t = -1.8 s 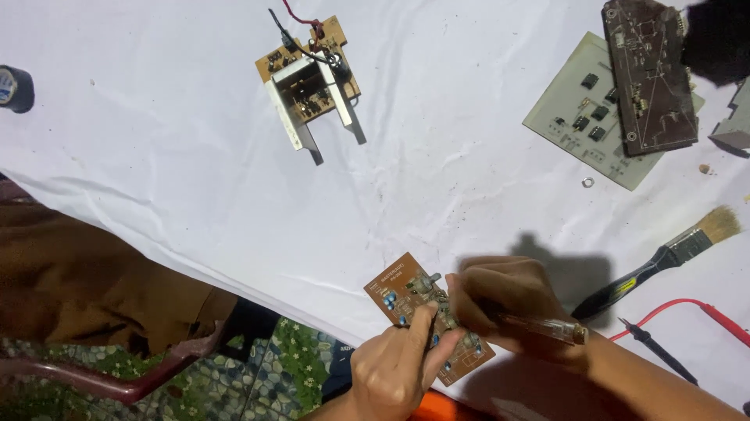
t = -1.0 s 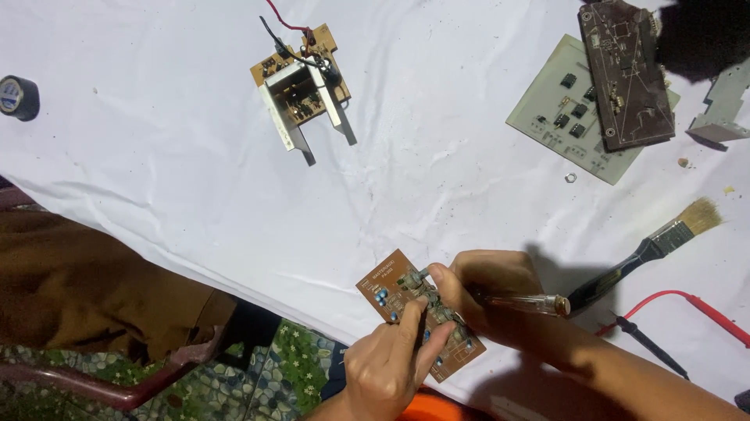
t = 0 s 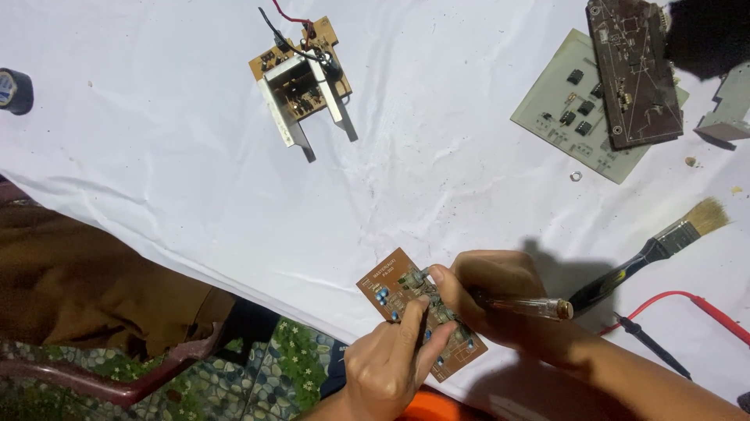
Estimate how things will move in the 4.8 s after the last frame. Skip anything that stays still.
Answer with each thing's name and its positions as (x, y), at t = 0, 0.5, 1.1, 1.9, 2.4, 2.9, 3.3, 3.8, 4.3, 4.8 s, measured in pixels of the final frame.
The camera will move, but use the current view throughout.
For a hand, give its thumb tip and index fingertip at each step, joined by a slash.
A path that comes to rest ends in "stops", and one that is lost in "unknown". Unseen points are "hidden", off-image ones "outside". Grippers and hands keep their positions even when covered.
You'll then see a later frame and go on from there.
clear-handled tester screwdriver: (520, 305) (523, 314) (506, 318) (523, 314) (519, 310) (512, 313) (509, 316) (520, 307) stops
left hand: (453, 326)/(422, 300) (454, 327)/(424, 301) (454, 330)/(424, 301) (444, 329)/(424, 302) (446, 328)/(424, 303) (445, 337)/(421, 302) (447, 333)/(417, 301) (439, 335)/(420, 303) (437, 333)/(424, 310) (437, 332)/(424, 315)
right hand: (436, 271)/(488, 299) (438, 273)/(481, 302) (444, 289)/(478, 314) (437, 275)/(478, 307) (437, 274)/(484, 303) (469, 293)/(475, 324) (441, 272)/(475, 320) (439, 275)/(483, 306) (437, 271)/(477, 310) (439, 279)/(470, 315)

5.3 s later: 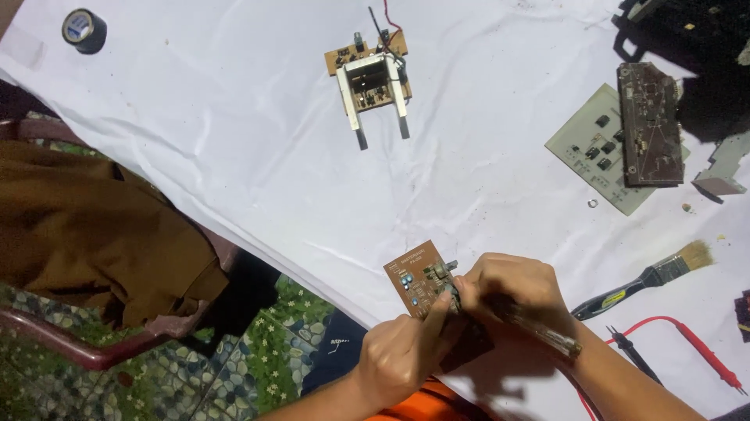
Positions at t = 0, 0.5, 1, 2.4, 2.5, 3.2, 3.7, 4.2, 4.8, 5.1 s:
clear-handled tester screwdriver: (531, 324) (522, 321) (533, 313) (516, 302) (514, 299) (515, 298) (515, 299) (512, 300) (515, 299) (532, 291)
left hand: (449, 331)/(444, 300) (458, 323)/(440, 294) (452, 324)/(432, 292) (448, 319)/(432, 293) (442, 323)/(426, 293) (439, 324)/(427, 292) (436, 323)/(428, 296) (478, 318)/(433, 282) (447, 309)/(442, 276) (472, 319)/(444, 278)
right hand: (459, 279)/(489, 309) (454, 281)/(482, 309) (475, 272)/(486, 290) (462, 271)/(492, 300) (459, 269)/(489, 300) (460, 266)/(492, 296) (458, 266)/(493, 298) (456, 265)/(494, 295) (459, 265)/(491, 298) (477, 258)/(505, 292)

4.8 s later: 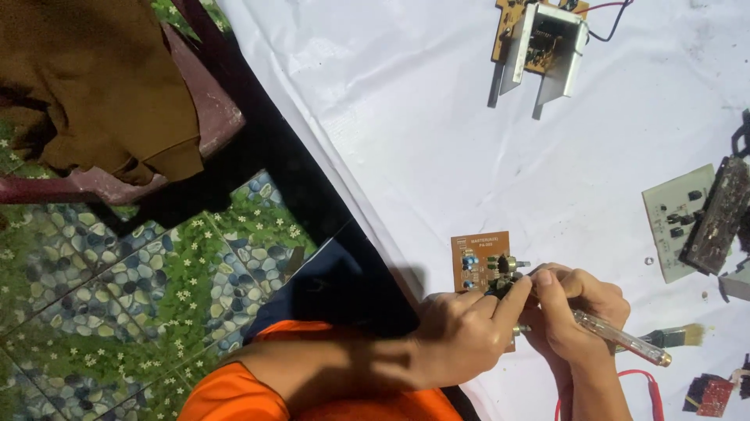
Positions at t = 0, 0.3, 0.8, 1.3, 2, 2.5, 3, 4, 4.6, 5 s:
clear-handled tester screwdriver: (601, 327) (609, 324) (601, 323) (598, 319) (601, 328) (571, 335) (565, 339) (564, 349) (560, 351) (554, 353)
left hand: (507, 306)/(525, 275) (512, 321)/(522, 276) (492, 309)/(521, 276) (493, 299)/(516, 272) (488, 303)/(515, 275) (495, 294)/(512, 280) (441, 300)/(447, 292) (492, 305)/(481, 269) (495, 308)/(488, 287) (494, 301)/(495, 278)
right hand: (544, 271)/(570, 316) (558, 271)/(570, 313) (553, 270)/(561, 310) (551, 268)/(566, 309) (582, 283)/(572, 296) (528, 288)/(524, 277) (516, 291)/(517, 289) (519, 297)/(527, 284) (520, 300)/(522, 286) (523, 307)/(521, 283)

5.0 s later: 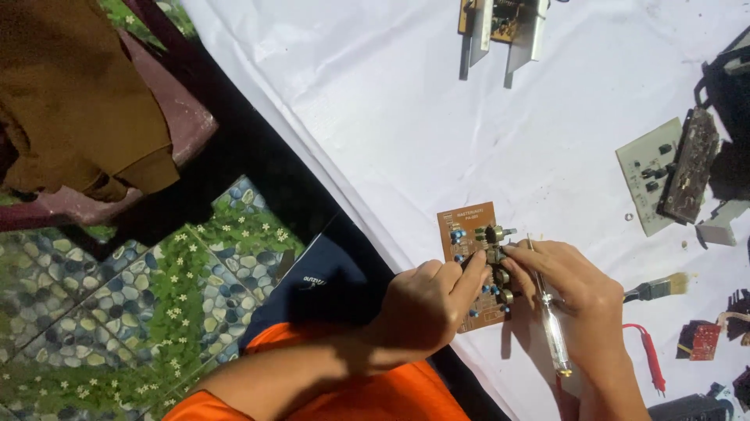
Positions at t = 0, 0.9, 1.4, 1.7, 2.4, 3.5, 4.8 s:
clear-handled tester screwdriver: (548, 313) (552, 312) (546, 311) (543, 310) (550, 308) (582, 307) (587, 274)
left hand: (486, 270)/(484, 247) (486, 271)/(481, 251) (477, 271)/(493, 248) (472, 274)/(508, 254) (476, 271)/(500, 249) (469, 276)/(498, 249) (467, 279)/(497, 254)
right hand: (514, 273)/(511, 250) (521, 277)/(517, 247) (515, 278)/(515, 248) (520, 271)/(517, 246) (523, 261)/(514, 244) (537, 264)/(539, 239) (529, 235)/(543, 270)

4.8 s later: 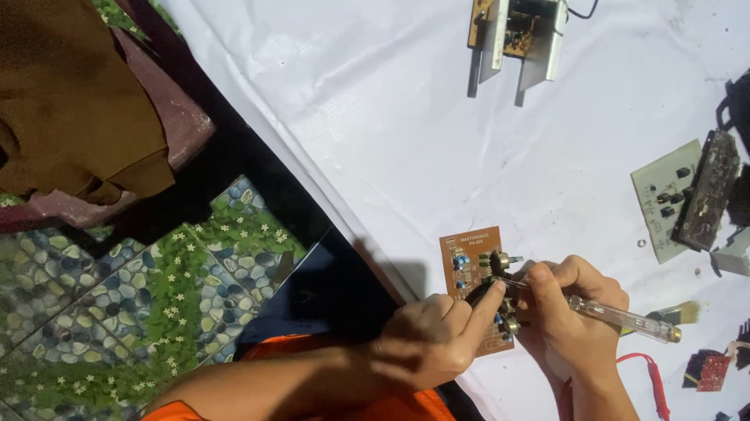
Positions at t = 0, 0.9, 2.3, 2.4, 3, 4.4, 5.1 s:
clear-handled tester screwdriver: (598, 311) (587, 319) (596, 324) (595, 325) (596, 326) (591, 324) (589, 327)
left hand: (470, 311)/(502, 286) (474, 293)/(494, 280) (463, 303)/(499, 290) (467, 305)/(498, 286) (479, 310)/(504, 286) (506, 334)/(493, 283) (507, 335)/(492, 283)
right hand: (536, 265)/(550, 303) (532, 263)/(559, 310) stops

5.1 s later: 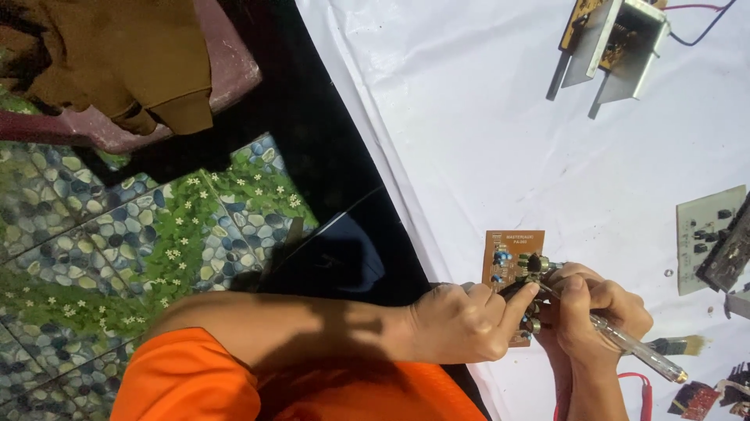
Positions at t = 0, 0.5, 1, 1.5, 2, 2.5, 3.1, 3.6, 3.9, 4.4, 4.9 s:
clear-handled tester screwdriver: (619, 338) (620, 339) (621, 337) (625, 337) (622, 339) (627, 337) (638, 335) (631, 341) (633, 334) stops
left hand: (532, 332)/(532, 281) (502, 295)/(535, 280) (499, 298)/(535, 284) (501, 294)/(535, 283) (500, 296)/(534, 283) (497, 298)/(535, 283) (513, 295)/(534, 289) (532, 308)/(538, 285) (533, 306)/(539, 285) (537, 304)/(540, 282) (540, 314)/(546, 280)
right hand: (579, 276)/(593, 318) (577, 278)/(591, 322) (582, 280)/(591, 317) (582, 279)/(593, 318) (583, 280)/(594, 320) (578, 276)/(596, 318) (597, 274)/(609, 318) (590, 277)/(603, 319) (587, 274)/(602, 318) stops

